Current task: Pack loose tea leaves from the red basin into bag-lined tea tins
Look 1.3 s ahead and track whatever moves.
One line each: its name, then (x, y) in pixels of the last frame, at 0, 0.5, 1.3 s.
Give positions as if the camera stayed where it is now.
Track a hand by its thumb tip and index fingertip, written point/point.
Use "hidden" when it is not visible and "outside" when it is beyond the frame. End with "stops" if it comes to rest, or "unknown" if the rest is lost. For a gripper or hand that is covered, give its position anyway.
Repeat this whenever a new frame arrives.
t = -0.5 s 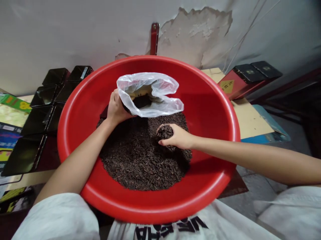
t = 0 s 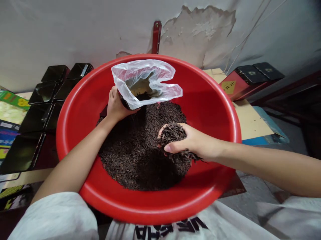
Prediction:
handful of tea leaves: (173, 135) (183, 62) hidden
right hand: (166, 149)/(162, 140) (171, 43)/(170, 58) unknown

